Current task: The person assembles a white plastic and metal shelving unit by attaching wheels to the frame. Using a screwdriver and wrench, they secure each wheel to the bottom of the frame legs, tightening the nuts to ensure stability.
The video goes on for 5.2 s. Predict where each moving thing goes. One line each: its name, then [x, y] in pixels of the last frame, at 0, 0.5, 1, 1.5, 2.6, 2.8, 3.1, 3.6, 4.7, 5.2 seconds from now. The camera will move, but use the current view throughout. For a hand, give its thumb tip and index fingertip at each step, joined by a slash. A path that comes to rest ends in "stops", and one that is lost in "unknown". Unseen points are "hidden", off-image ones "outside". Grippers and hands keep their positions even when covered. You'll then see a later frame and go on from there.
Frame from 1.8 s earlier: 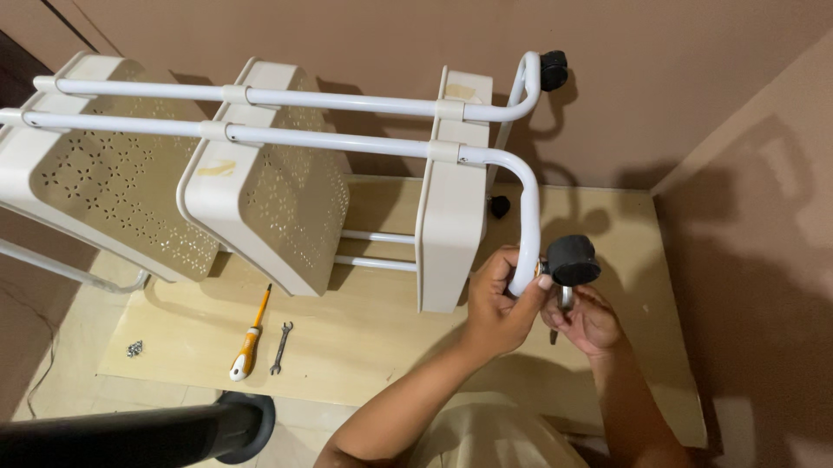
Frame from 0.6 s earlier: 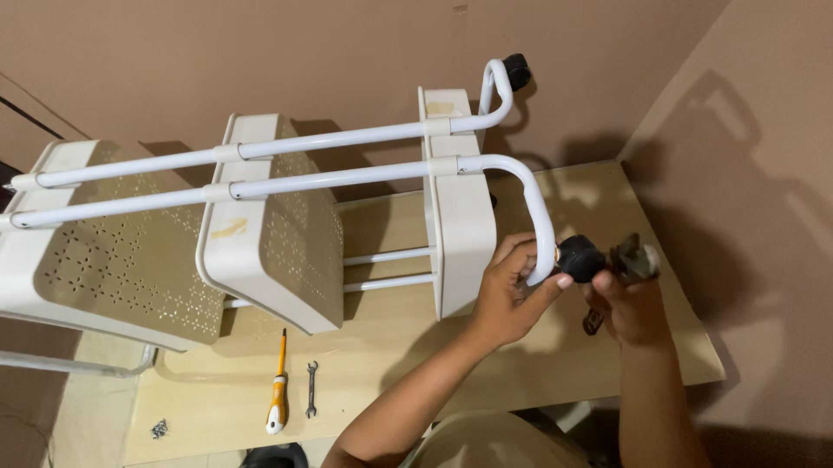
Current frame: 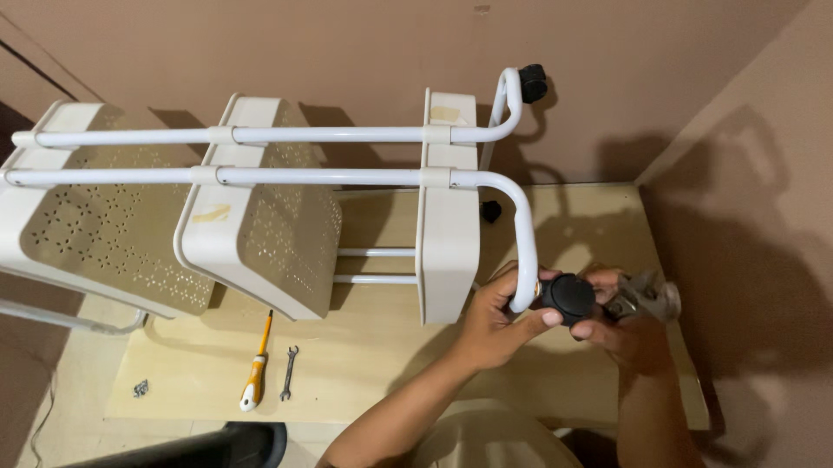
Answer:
white three-tier shelving cart: [267, 224] [303, 221] [330, 212] [358, 213] [360, 218] [357, 220] [353, 221] [345, 219] [332, 235] [327, 237]
black caster wheel: [569, 298] [564, 297] [568, 298] [566, 297] [574, 295] [571, 294] [562, 294] [568, 299] [581, 274] [584, 277]
adjustable wrench: [634, 302] [648, 311] [642, 306] [641, 332] [643, 328] [639, 330] [629, 330] [632, 300] [579, 315] [581, 314]
left hand: [557, 319]/[555, 276] [555, 319]/[553, 271] [561, 305]/[556, 282] [563, 308]/[558, 278] [558, 311]/[554, 279] [555, 310]/[550, 278] [554, 311]/[551, 279] [553, 313]/[544, 282] [573, 299]/[567, 287] [574, 304]/[561, 282]
right hand: [577, 327]/[583, 287] [582, 326]/[592, 286] [577, 320]/[585, 283] [572, 324]/[597, 307] [580, 324]/[601, 291] [579, 327]/[595, 291] [574, 325]/[589, 303] [583, 305]/[587, 298] [568, 309]/[569, 293] [568, 308]/[572, 293]

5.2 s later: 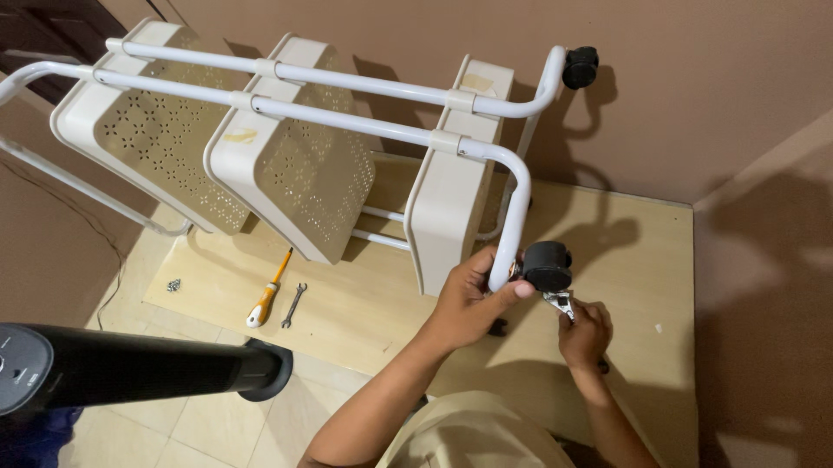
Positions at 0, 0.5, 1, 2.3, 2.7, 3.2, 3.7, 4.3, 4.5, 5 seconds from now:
white three-tier shelving cart: [302, 165] [298, 162] [299, 166] [280, 161] [290, 147] [298, 147] [300, 155] [295, 153] [290, 155] [319, 150]
black caster wheel: [547, 265] [527, 286] stops
adjustable wrench: [573, 321] [573, 321] [574, 323] [540, 310] stops
orange and white screwdriver: [271, 289] [271, 289] [271, 289] [271, 289] [271, 289] [271, 289] [306, 270] [295, 276] [297, 277] [323, 291]
small open-ended spanner: [294, 304] [294, 304] [294, 304] [294, 304] [294, 304] [301, 275] [304, 277] [309, 278] [311, 278] [334, 289]
left hand: [528, 288]/[525, 265] [488, 300]/[486, 268] [432, 289]/[427, 264] [266, 248]/[238, 242] [263, 244]/[223, 230] [298, 273]/[260, 248] [308, 276]/[304, 278] [311, 280]/[300, 284] [316, 283]/[307, 288] [343, 294]/[334, 298]
right hand: [561, 312]/[569, 298] [561, 312]/[570, 300] [561, 313]/[570, 302] [535, 168]/[535, 170] [529, 178]/[530, 183] [544, 199]/[545, 201] [549, 207]/[555, 206] [513, 193]/[515, 189] [492, 199]/[495, 196] [496, 185]/[503, 190]

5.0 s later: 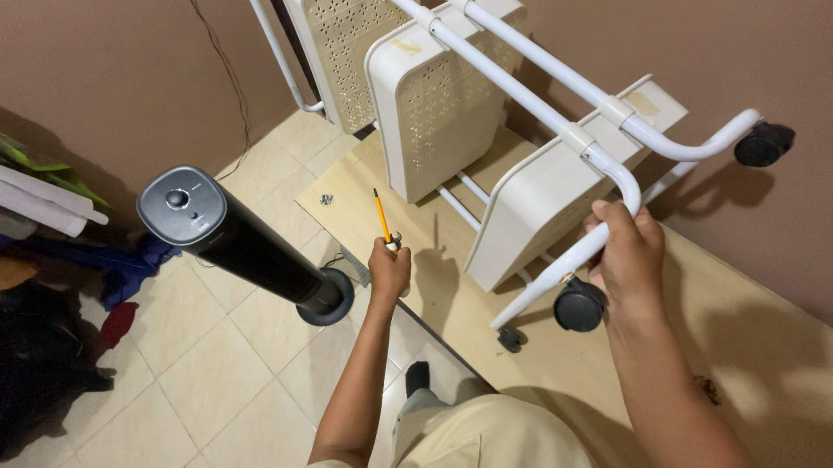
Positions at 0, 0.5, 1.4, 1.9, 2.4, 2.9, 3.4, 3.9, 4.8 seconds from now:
white three-tier shelving cart: [449, 104] [472, 122] [492, 174] [495, 178] [493, 176] [488, 174] [481, 171] [483, 173] [496, 176]
black caster wheel: [579, 307] [579, 307] [579, 307] [588, 325] [589, 316] [581, 316] [569, 312] [573, 312] [583, 309]
orange and white screwdriver: [388, 235] [432, 298] [633, 348] [612, 357] [609, 352] [627, 362] [669, 410] [675, 412] [668, 362]
small open-ended spanner: [397, 241] [422, 281] hidden hidden hidden hidden [678, 401] stops
left hand: [402, 247]/[394, 247] [436, 293]/[431, 285] [624, 389]/[618, 358] [577, 345]/[604, 306] [598, 332]/[587, 301] [580, 335]/[573, 307] [573, 331]/[554, 319] [577, 330]/[558, 316] [574, 356]/[581, 308]
right hand: [602, 205]/[607, 212] [629, 228]/[613, 241] [623, 362]/[585, 352] [608, 367]/[614, 357] [606, 368]/[611, 353] [604, 380]/[607, 356] [626, 424]/[618, 376] [637, 426]/[631, 379] [595, 321]/[586, 329]

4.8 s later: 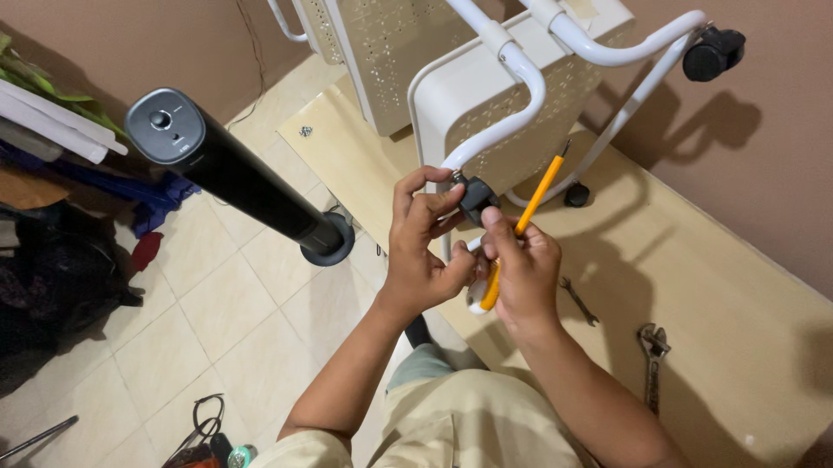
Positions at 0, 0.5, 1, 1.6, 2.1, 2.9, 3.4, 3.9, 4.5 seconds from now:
white three-tier shelving cart: [429, 81] [429, 81] [426, 82] [430, 78] [421, 70] [397, 59] [391, 52] stops
black caster wheel: [476, 199] [476, 200] [474, 202] [474, 204] [473, 211] [498, 201] [503, 194] [503, 201] [496, 198]
orange and white screwdriver: [519, 230] [510, 227] [645, 261] [563, 252] [527, 229] [519, 234] [539, 231] [530, 227] [526, 224]
left hand: [456, 241]/[459, 189] [453, 247]/[458, 191] [481, 232]/[455, 193] [449, 216]/[448, 193] [440, 221]/[448, 198] [446, 207]/[444, 177] [443, 201]/[430, 161] [453, 214]/[432, 170] [440, 194]/[427, 170]
right hand: [493, 214]/[490, 226] [492, 216]/[486, 218] [660, 241]/[650, 250] [522, 247]/[533, 210] [478, 222]/[486, 207] [527, 199]/[493, 222] [518, 212]/[519, 186] [535, 193]/[518, 210] [516, 204]/[504, 192]

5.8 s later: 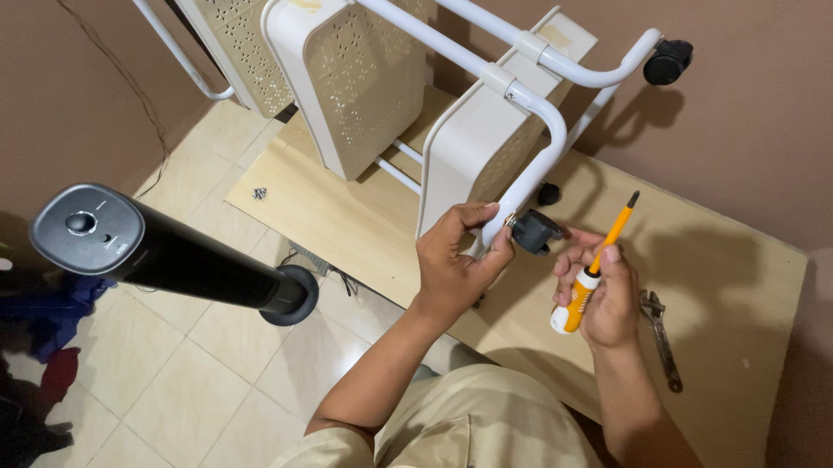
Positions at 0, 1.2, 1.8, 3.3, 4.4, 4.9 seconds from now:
white three-tier shelving cart: [377, 97] [352, 82] [332, 75] [359, 80] [393, 79] [392, 79]
orange and white screwdriver: [594, 266] [529, 242] [412, 152] [627, 271] [589, 315] [582, 310]
left hand: [506, 230]/[489, 212] [507, 239]/[503, 191] [498, 238]/[505, 212] [512, 234]/[507, 213] stops
right hand: [613, 249]/[568, 237] [585, 287]/[578, 263] [526, 247]/[540, 219] [612, 263]/[577, 248] [553, 310]/[551, 299] [578, 295]/[580, 293]

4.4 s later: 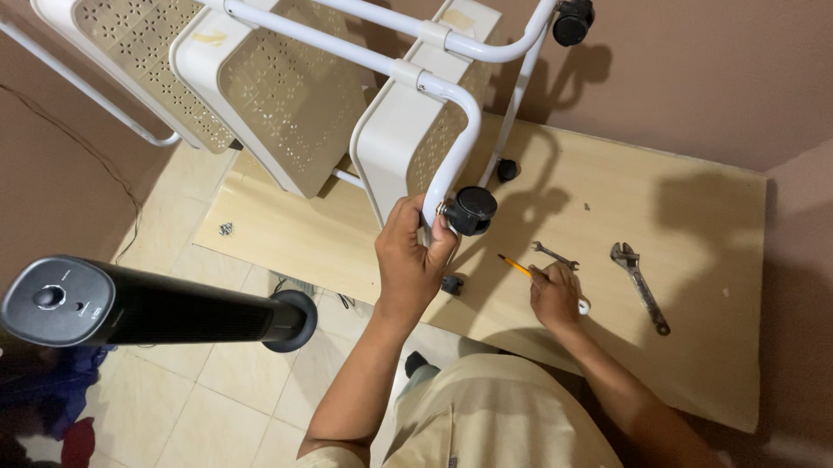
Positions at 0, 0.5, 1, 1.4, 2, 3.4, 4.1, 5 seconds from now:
white three-tier shelving cart: [289, 97] [288, 98] [289, 95] [287, 97] [250, 90] [274, 79] [266, 67] [262, 66]
small open-ended spanner: [556, 255] [550, 254] [561, 239] [545, 244] [457, 239] stops
left hand: [444, 216]/[439, 198] [444, 216]/[440, 199] [439, 221]/[437, 203] [441, 222]/[437, 205] [433, 235]/[436, 199] [439, 236]/[448, 219] [431, 229]/[441, 213] [431, 230]/[444, 217]
right hand: [531, 279]/[529, 269] [555, 259]/[557, 257] [562, 251]/[564, 250] [553, 264]/[554, 263] [458, 262]/[451, 264] [459, 253]/[436, 256] [457, 247]/[445, 243] [453, 249]/[434, 248]

